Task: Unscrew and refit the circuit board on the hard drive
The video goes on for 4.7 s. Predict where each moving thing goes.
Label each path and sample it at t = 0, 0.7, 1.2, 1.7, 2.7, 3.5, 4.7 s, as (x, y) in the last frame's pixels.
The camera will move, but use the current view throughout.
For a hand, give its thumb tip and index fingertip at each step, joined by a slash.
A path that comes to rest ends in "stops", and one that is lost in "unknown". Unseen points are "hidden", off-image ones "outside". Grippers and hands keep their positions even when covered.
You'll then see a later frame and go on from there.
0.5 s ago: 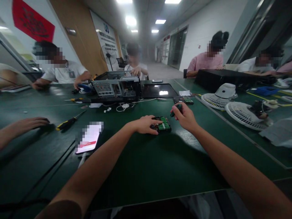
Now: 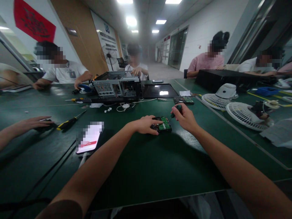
right hand: (173, 108)/(173, 109) (175, 107)/(171, 105) (177, 105)/(172, 108) (180, 103)/(172, 107) (178, 107)/(174, 109) (178, 109)/(174, 110) (175, 106)/(172, 109)

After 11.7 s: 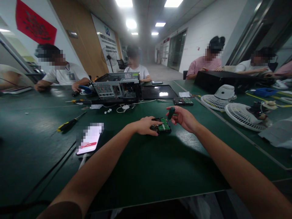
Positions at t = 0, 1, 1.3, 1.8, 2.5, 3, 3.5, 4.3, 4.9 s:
green-handled screwdriver: (171, 114) (171, 114) (173, 113) (171, 114) (173, 113) (173, 113) (175, 112) (191, 115) (192, 115)
right hand: (174, 108)/(168, 109) (173, 109)/(168, 112) (176, 107)/(170, 111) (174, 108)/(169, 112) (177, 106)/(170, 111) (175, 107)/(170, 110) (178, 103)/(172, 108) (191, 115)/(189, 114) (191, 116)/(192, 116)

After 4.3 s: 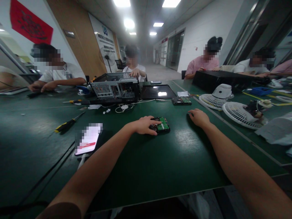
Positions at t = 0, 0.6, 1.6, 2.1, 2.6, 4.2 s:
green-handled screwdriver: (189, 114) (190, 114) (171, 122) (171, 122) (171, 122) (178, 112)
right hand: (189, 114)/(188, 113) (190, 115)/(191, 115) (167, 124)/(165, 124) (167, 124)/(165, 124) (166, 124)/(165, 124) (174, 111)/(174, 104)

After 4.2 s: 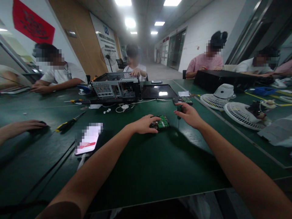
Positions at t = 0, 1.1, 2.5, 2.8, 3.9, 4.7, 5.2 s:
green-handled screwdriver: (179, 113) (174, 111) (171, 111) stops

